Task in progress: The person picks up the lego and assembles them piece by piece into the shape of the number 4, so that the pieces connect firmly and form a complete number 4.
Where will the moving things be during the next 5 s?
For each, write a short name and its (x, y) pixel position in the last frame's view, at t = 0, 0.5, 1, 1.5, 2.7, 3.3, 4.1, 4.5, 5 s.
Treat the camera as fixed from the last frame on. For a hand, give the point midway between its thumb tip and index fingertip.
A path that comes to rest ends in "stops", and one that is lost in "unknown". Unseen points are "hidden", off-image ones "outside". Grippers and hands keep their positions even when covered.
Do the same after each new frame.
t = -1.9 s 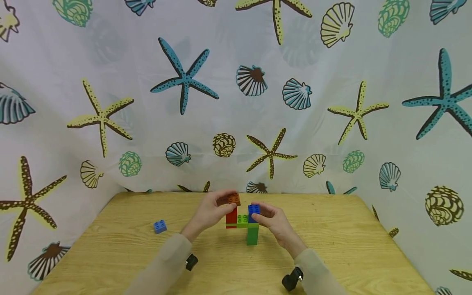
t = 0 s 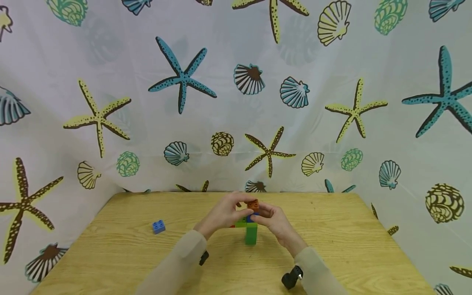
light blue lego brick: (159, 227) (159, 227) (159, 227) (159, 227) (159, 227) (158, 227) (160, 225) (163, 225) (178, 217)
left hand: (242, 199) (241, 200) (240, 195) (223, 195) (170, 205) (159, 213) (161, 218) (164, 215) (176, 208)

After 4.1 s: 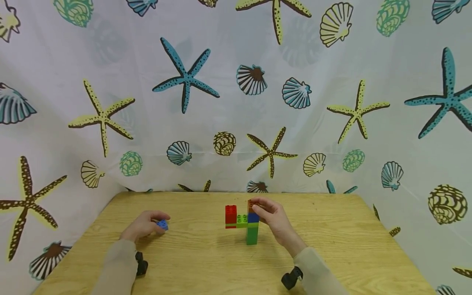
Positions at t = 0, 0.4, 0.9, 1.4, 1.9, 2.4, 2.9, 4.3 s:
light blue lego brick: (162, 225) (166, 224) (180, 216) (195, 206) (207, 202) (219, 203) (229, 204) (231, 206)
left hand: (163, 217) (166, 215) (178, 207) (191, 198) (202, 195) (212, 196) (220, 198) (224, 199)

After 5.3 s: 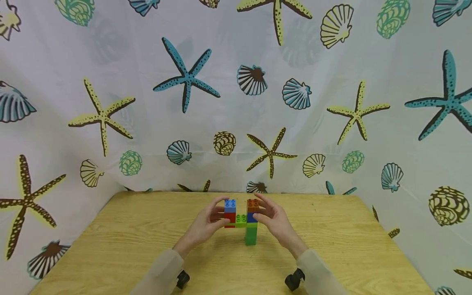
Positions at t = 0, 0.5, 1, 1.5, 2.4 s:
right hand: (240, 198) (240, 199) (242, 199) (243, 204) (241, 210)

